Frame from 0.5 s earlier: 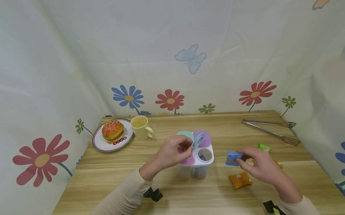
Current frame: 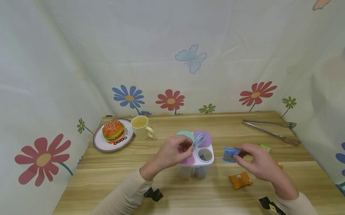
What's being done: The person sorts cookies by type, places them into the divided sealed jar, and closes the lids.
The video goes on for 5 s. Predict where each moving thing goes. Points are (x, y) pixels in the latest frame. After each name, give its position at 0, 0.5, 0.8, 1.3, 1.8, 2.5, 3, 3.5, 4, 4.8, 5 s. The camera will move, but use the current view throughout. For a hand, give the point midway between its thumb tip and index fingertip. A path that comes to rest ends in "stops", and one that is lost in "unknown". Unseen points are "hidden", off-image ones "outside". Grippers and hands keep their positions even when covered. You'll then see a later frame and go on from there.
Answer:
blue cookie packet: (231, 155) (227, 151) (226, 149) (222, 148) (216, 147) (209, 147) (207, 147) (207, 148) stops
right hand: (228, 154) (226, 150) (225, 148) (221, 148) (215, 148) (208, 147) (206, 147) (206, 148) stops

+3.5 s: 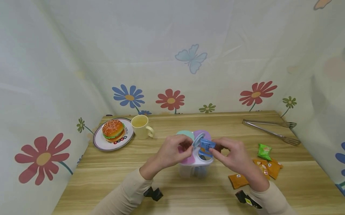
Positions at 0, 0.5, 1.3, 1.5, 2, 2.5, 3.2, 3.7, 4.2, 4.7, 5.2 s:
right hand: (206, 148) (206, 149) (204, 150) (204, 149) (205, 150) (208, 148) (216, 148) (220, 152) (224, 157) (227, 161) (228, 162)

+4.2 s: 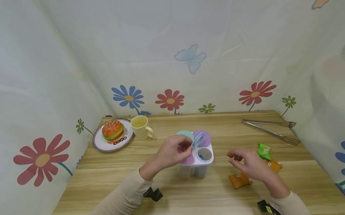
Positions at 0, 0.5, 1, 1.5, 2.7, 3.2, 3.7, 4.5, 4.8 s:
left hand: (189, 146) (190, 147) (193, 149) (195, 154) (200, 160) (200, 162) (189, 152) (172, 139) (173, 142)
right hand: (224, 157) (227, 160) (228, 162) (223, 164) (200, 160) stops

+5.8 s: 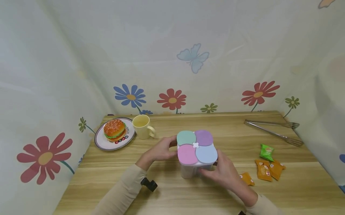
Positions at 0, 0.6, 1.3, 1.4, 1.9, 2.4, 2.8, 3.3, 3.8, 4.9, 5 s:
left hand: (180, 144) (180, 146) (181, 149) (181, 150) (181, 150) (180, 152) (180, 153) (181, 156) (181, 158) stops
right hand: (200, 160) (203, 156) (205, 152) (205, 152) (205, 151) (203, 150) (204, 148) (204, 147) stops

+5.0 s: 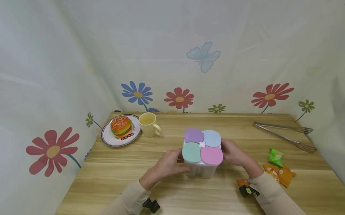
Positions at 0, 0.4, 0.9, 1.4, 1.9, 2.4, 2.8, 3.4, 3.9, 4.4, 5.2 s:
left hand: (187, 160) (187, 161) (187, 162) (188, 162) (184, 154) (183, 150) (190, 155) (198, 157) (203, 160) (206, 160) (207, 159)
right hand: (211, 147) (211, 148) (210, 147) (210, 148) (211, 149) (215, 150) (220, 155) (228, 163) (232, 173) (236, 179) (237, 182)

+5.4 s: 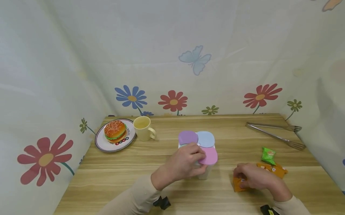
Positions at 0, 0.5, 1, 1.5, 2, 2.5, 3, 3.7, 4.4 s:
orange cookie packet: (241, 183) (239, 179) (235, 172) (233, 166) (232, 163) (231, 162) (230, 158) (226, 154) (220, 151)
left hand: (201, 161) (201, 161) (200, 158) (199, 158) (199, 154) (199, 154) (197, 152) (195, 151) (194, 150)
right hand: (231, 181) (230, 178) (228, 170) (227, 163) (227, 159) (227, 158) (227, 154) (224, 150) (218, 149)

